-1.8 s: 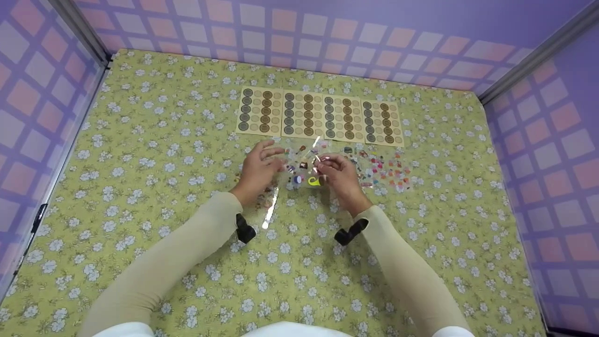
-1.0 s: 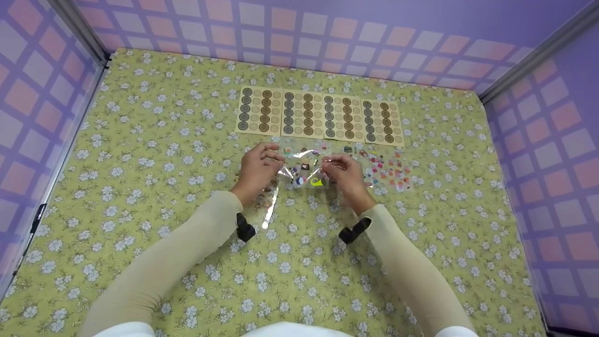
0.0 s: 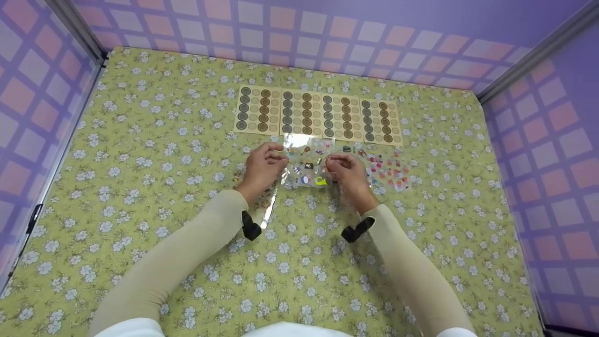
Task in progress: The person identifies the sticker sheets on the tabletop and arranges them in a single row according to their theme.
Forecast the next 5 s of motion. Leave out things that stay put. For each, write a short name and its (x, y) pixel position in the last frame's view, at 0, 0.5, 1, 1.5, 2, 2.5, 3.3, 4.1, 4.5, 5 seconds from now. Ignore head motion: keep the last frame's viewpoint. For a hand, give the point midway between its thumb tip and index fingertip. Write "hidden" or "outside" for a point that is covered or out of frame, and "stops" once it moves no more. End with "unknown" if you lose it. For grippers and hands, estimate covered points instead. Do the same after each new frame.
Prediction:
clear sheet of brown and gold stickers: (260, 199) (260, 199) (260, 199) (260, 199) (260, 199) (256, 196) (259, 194) (276, 183) (285, 179) (291, 178)
left hand: (284, 152) (284, 151) (282, 148) (287, 150) (284, 166) (264, 192) (260, 193) (272, 180) (286, 179) (290, 178)
right hand: (326, 155) (346, 152) (348, 156) (345, 160) (343, 158) (337, 155) (313, 159) (289, 171) (288, 171) (294, 170)

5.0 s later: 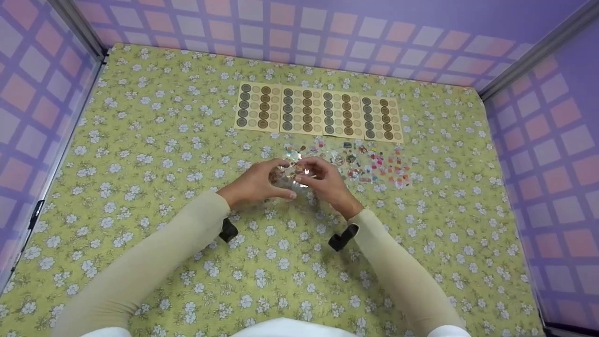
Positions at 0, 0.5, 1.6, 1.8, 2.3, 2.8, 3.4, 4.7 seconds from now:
clear sheet of brown and gold stickers: (291, 175) (296, 174) (299, 173) (302, 176) (296, 175) (298, 172) (296, 163) (258, 159)
left hand: (290, 175) (280, 170) (287, 166) (285, 161) (278, 165) (279, 161) (274, 160) (241, 145)
right hand: (294, 167) (304, 161) (314, 162) (316, 162) (316, 161) (313, 164) (315, 160) (326, 153)

